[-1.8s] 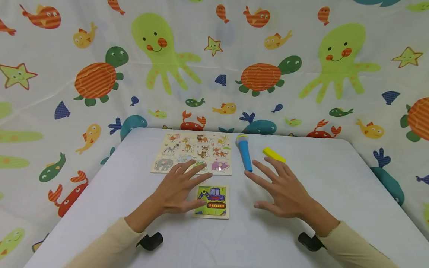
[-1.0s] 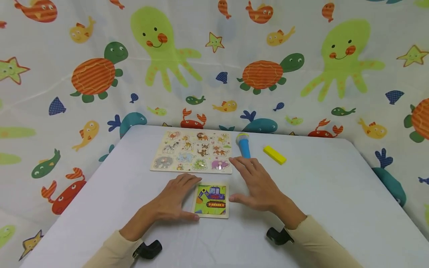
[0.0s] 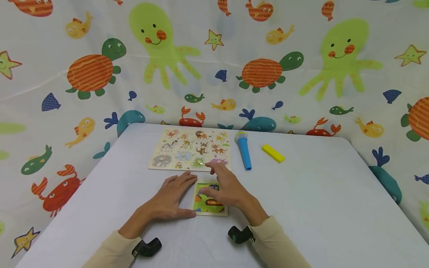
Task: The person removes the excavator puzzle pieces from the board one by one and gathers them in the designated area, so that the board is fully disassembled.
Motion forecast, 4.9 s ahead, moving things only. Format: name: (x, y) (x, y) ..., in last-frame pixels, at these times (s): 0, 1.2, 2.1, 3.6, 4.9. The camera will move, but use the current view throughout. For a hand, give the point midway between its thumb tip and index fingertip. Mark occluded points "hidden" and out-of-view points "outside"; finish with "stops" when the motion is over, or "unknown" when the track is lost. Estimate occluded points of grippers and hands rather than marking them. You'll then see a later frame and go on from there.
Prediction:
green puzzle piece with excavator arm: (200, 187) (202, 189) (202, 190) (201, 187) (237, 176)
right hand: (198, 177) (197, 191) (196, 189) (198, 184) (235, 173)

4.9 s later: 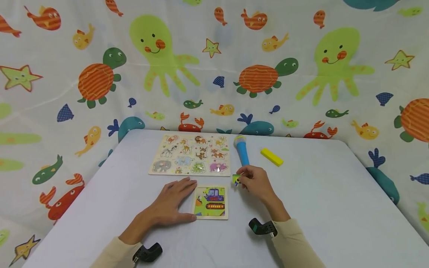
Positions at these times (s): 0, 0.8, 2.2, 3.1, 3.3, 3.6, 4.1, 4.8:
right hand: (235, 177) (235, 179) (234, 178) (215, 179) (209, 183) (203, 190) (200, 195) (199, 195)

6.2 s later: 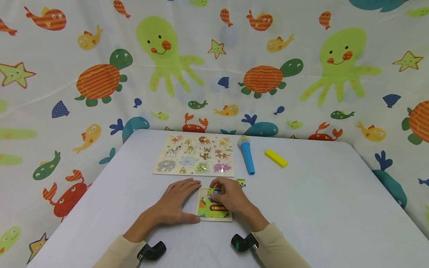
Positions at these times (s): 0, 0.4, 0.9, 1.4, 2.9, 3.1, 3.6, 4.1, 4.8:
puzzle piece with purple cab window: (214, 191) (214, 191) (220, 185) (232, 180) (253, 183) stops
right hand: (206, 192) (208, 189) (215, 182) (231, 178) (252, 180) stops

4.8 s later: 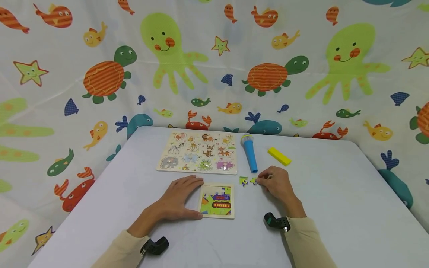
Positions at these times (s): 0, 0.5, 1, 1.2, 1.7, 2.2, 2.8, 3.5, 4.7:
right hand: (255, 180) (255, 178) (251, 173) (244, 175) (232, 181) (222, 188) (219, 194) stops

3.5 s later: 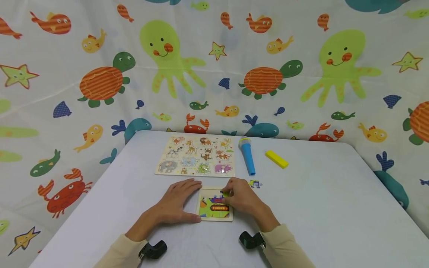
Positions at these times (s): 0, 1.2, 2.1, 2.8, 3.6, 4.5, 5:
green and purple corner puzzle piece: (226, 194) (225, 193) (222, 192) (233, 182) (264, 176) (268, 183) (268, 183)
right hand: (217, 197) (218, 194) (216, 191) (228, 180) (260, 172) (266, 179) (265, 180)

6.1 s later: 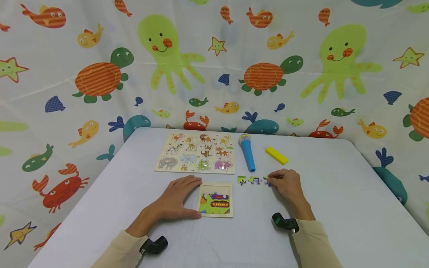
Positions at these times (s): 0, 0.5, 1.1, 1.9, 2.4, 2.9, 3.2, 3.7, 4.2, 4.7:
right hand: (266, 178) (265, 171) (256, 166) (227, 175) (215, 183) (206, 194) (205, 199) stops

